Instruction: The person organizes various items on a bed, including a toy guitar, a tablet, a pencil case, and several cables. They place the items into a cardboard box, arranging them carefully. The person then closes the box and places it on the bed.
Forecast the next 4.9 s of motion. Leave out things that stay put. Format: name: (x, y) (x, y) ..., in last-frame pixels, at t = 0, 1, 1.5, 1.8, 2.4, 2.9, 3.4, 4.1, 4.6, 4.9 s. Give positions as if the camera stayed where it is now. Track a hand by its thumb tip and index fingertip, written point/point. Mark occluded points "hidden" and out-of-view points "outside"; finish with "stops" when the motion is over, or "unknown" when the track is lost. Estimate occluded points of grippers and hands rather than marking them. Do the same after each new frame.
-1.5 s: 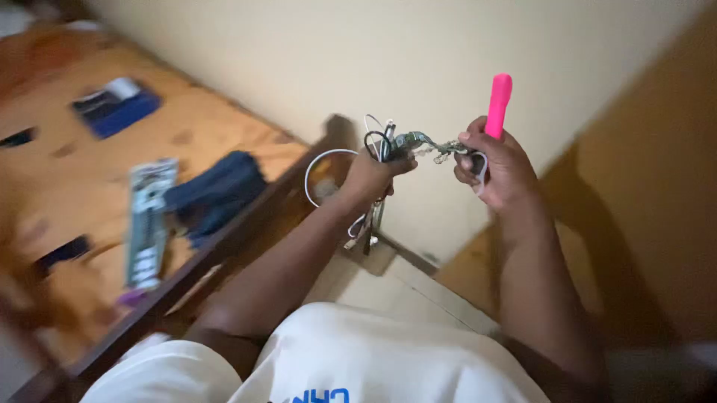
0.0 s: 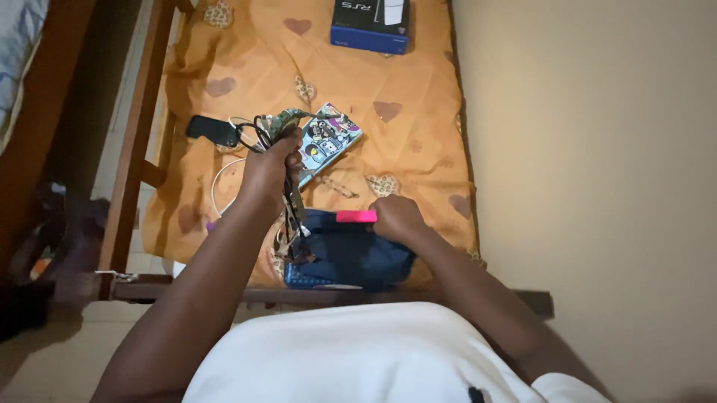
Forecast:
bundle of cables and camouflage lanyard: (280, 162) (231, 195) (223, 205) (227, 206) (253, 217) (271, 248) (291, 239) (255, 222) (275, 220) (290, 213)
pink highlighter: (357, 216) (335, 197) (320, 228) (317, 256) (374, 193) (423, 198) (431, 189) (313, 207) (386, 183) (455, 211)
navy fabric pouch: (353, 252) (359, 149) stops
blue printed pencil case: (308, 278) (308, 278) (309, 251) (295, 253) (340, 220) (367, 204) (379, 183) (357, 171) stops
grey zippered pouch: hidden (315, 199) (314, 183) stops
brown cardboard box: hidden (310, 220) (310, 220) (310, 220) (310, 220) (330, 242) (346, 229) stops
left hand: (297, 133)/(299, 132) (241, 169)/(242, 175) (232, 179)/(234, 181) (236, 178)/(239, 185) (259, 188)/(259, 187) (268, 235)/(271, 240) (291, 226)/(296, 236) (252, 192)/(255, 200) (292, 199)/(293, 205) (311, 196)/(312, 202)
right hand: (376, 229)/(381, 220) (340, 219)/(352, 200) (323, 255)/(310, 218) (331, 276)/(330, 233) (366, 222)/(389, 208) (407, 210)/(415, 219) (413, 193)/(420, 203) (326, 217)/(313, 199) (383, 208)/(396, 206) (456, 237)/(453, 229)

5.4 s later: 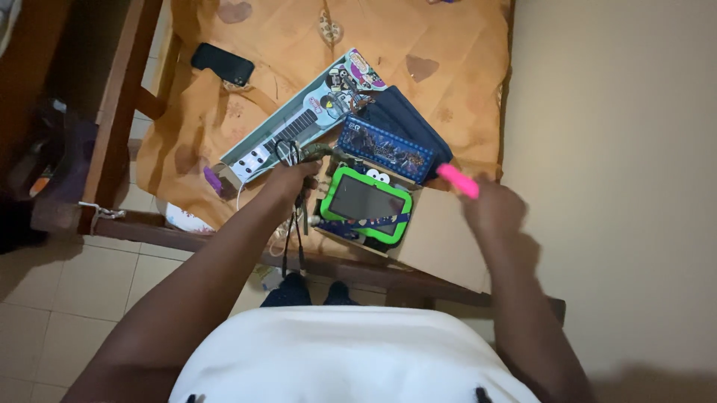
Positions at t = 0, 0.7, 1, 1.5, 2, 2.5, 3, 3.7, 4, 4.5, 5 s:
bundle of cables and camouflage lanyard: (294, 179) (265, 181) (273, 181) (279, 174) (293, 166) (281, 175) (280, 182) (301, 187) (311, 209) (314, 223) (313, 216)
pink highlighter: (458, 180) (461, 114) (407, 133) (417, 127) (399, 169) (367, 141) (371, 156) (386, 154) (351, 183) (354, 177) (345, 203)
blue printed pencil case: (387, 149) (387, 149) (379, 145) (385, 139) (368, 198) stops
grey zippered pouch: (343, 156) (343, 156) (343, 156) (343, 156) (343, 156) (348, 124) (348, 131) (356, 121) (355, 155) (346, 179) (334, 176)
left hand: (319, 163)/(318, 169) (282, 156)/(285, 162) (280, 156)/(284, 160) (287, 151)/(289, 154) (300, 141)/(304, 144) (298, 155)/(298, 164) (292, 164)/(295, 170) (318, 164)/(318, 158) (336, 187)/(336, 198) (337, 200)/(331, 214) (325, 185)/(332, 195)
right hand: (468, 191)/(477, 194) (441, 131)/(442, 131) (407, 155)/(426, 143) (418, 152)/(433, 144) (395, 185)/(404, 187) (374, 149)/(379, 148) (386, 161)/(385, 160) (380, 170)/(385, 171) (355, 197)/(361, 193) (347, 201)/(347, 175) (358, 215)/(355, 204)

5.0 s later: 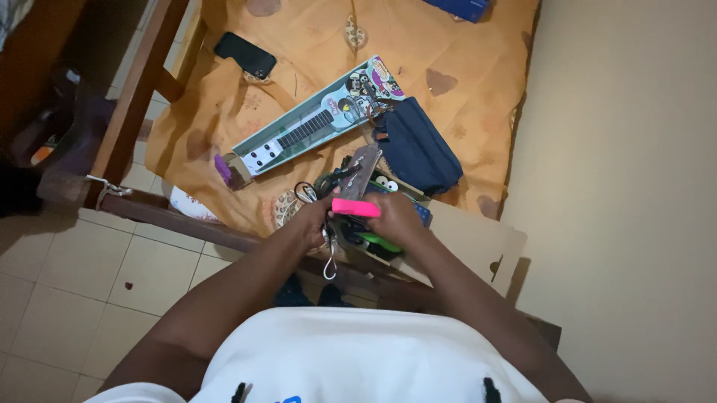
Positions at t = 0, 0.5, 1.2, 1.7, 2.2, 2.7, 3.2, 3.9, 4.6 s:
bundle of cables and camouflage lanyard: (320, 218) (302, 230) (299, 232) (302, 232) (301, 232) (298, 233) (299, 235) (283, 209) (304, 222)
pink highlighter: (356, 208) (401, 182) (348, 208) (343, 204) (344, 206) (346, 203) (335, 211) (328, 197) (331, 196)
grey zippered pouch: (357, 181) (357, 207) (337, 213) (339, 212) (338, 210) (338, 210) (335, 214) (330, 198) (334, 196)
left hand: (336, 188)/(341, 199) (323, 205)/(323, 215) (316, 205)/(318, 220) (314, 210)/(322, 219) (314, 208)/(318, 218) (321, 201)/(316, 222) (317, 198)/(315, 217) (306, 188)/(305, 211) (320, 183)/(327, 196)
right hand: (368, 222)/(366, 210) (405, 194)/(408, 192) (356, 220)/(367, 190) (356, 186)/(357, 194) (355, 204)/(356, 191) (352, 207)/(351, 175) (348, 230)/(356, 201) (351, 202)/(356, 196) (355, 196)/(357, 189)

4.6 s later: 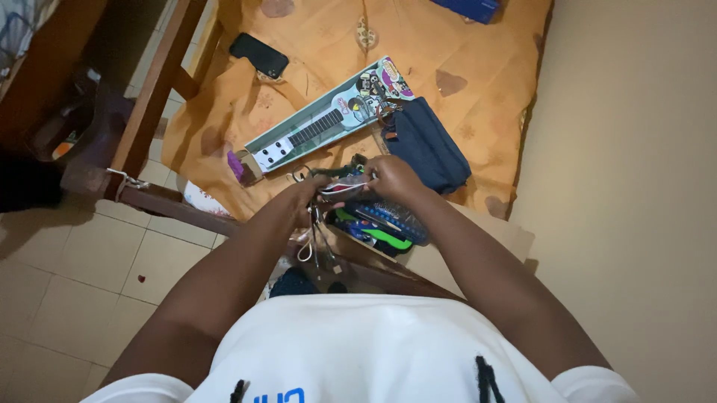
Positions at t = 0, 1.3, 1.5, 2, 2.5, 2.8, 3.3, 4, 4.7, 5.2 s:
bundle of cables and camouflage lanyard: (314, 215) (317, 218) (321, 219) (323, 218) (321, 225) (318, 231) (328, 231) (335, 230) (332, 211) (331, 183)
pink highlighter: (341, 189) (372, 184) (376, 180) (376, 181) (374, 188) (369, 197) (370, 192) (363, 194) hidden hidden
grey zippered pouch: (344, 188) (368, 190) (369, 185) (370, 181) (369, 186) (367, 195) (366, 192) (373, 183) (371, 181) (382, 152)
left hand: (331, 177)/(337, 189) (336, 187)/(335, 193) (340, 189)/(341, 195) (336, 191)/(340, 193) (337, 200)/(341, 201) (344, 192)/(350, 210) (348, 199)/(349, 212) (349, 195)/(351, 199) (354, 180)/(361, 187) (349, 148)/(359, 149)
right hand: (364, 189)/(366, 182) (408, 175)/(416, 176) (405, 180)/(413, 170) (404, 167)/(408, 168) (397, 179)/(405, 177) (396, 181)/(400, 176) (393, 181)/(395, 179) (376, 187)/(371, 182) (370, 193)/(373, 168) (403, 159)/(410, 153)

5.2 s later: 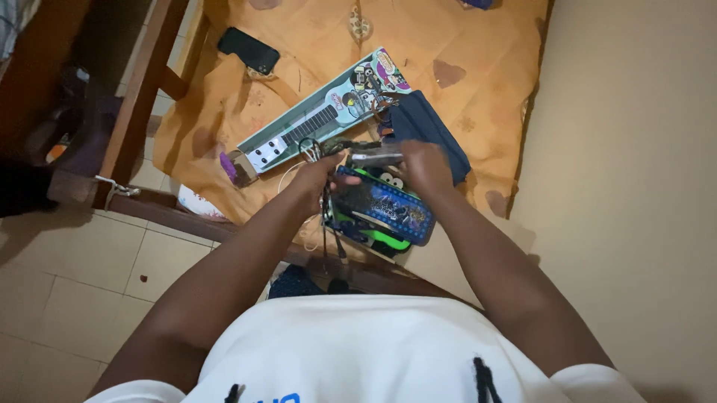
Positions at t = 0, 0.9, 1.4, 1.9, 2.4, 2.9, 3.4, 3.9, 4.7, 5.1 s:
bundle of cables and camouflage lanyard: (323, 190) (316, 185) (310, 190) (313, 192) (309, 192) (311, 194) (313, 213) (308, 219) (324, 220) (307, 224)
grey zippered pouch: (375, 156) (406, 164) (400, 166) (399, 164) (398, 161) (399, 163) (382, 188) (381, 199) (376, 181) (367, 196)
small coiled white cable: hidden (425, 171) (419, 187) (429, 187) (440, 186) (453, 186) (438, 186) (416, 193) (374, 206) hidden
left hand: (339, 154)/(351, 154) (339, 155)/(338, 168) (331, 162)/(332, 171) (333, 164)/(337, 173) (330, 165)/(340, 169) (327, 163)/(332, 165) (340, 191)/(332, 201) (337, 207)/(326, 215) (342, 197)/(340, 202) (331, 209)/(329, 215)
right hand: (397, 163)/(404, 156) (430, 151)/(423, 153) (419, 185)/(413, 181) (426, 159)/(456, 156) (423, 156)/(426, 163) (443, 151)/(446, 156) (424, 162)/(421, 168) (375, 201)/(375, 195) (359, 201)/(363, 200) (412, 171)/(416, 175)

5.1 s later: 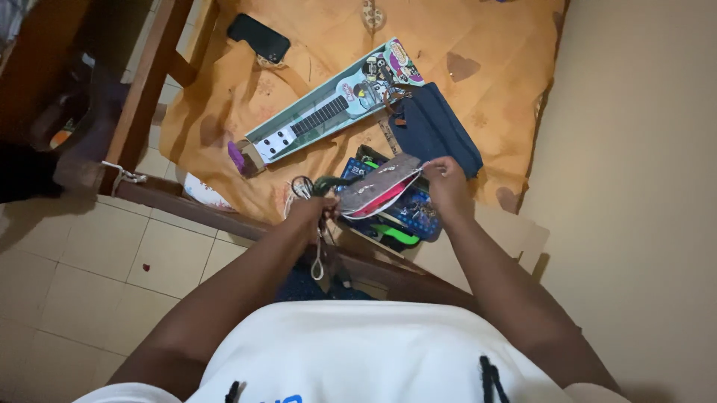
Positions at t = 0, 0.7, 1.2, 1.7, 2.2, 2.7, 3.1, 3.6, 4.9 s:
bundle of cables and camouflage lanyard: (316, 215) (333, 190) (323, 186) (320, 184) (341, 192) (350, 207) (334, 188) (351, 187) (361, 186)
pink highlighter: (381, 200) (379, 182) (367, 175) (370, 172) (384, 170) (365, 164) (363, 173) (377, 173) (379, 175)
grey zippered pouch: (379, 188) (377, 185) (373, 179) (373, 179) (386, 173) (366, 173) (367, 185) (374, 194) (377, 197)
left hand: (340, 200)/(339, 206) (358, 191)/(345, 185) (346, 182)/(336, 187) (345, 185)/(331, 186) (368, 198)/(350, 190) (364, 214)/(358, 203) (364, 181)/(354, 194) (373, 185)/(350, 195) (377, 201)/(367, 195)
right hand: (427, 163)/(431, 168) (405, 159)/(408, 147) (360, 213)/(362, 193) (374, 184)/(384, 171) (366, 190)/(377, 205) (371, 186)/(377, 195) (371, 193)/(380, 199) (377, 204)/(377, 198) (381, 162)/(382, 158)

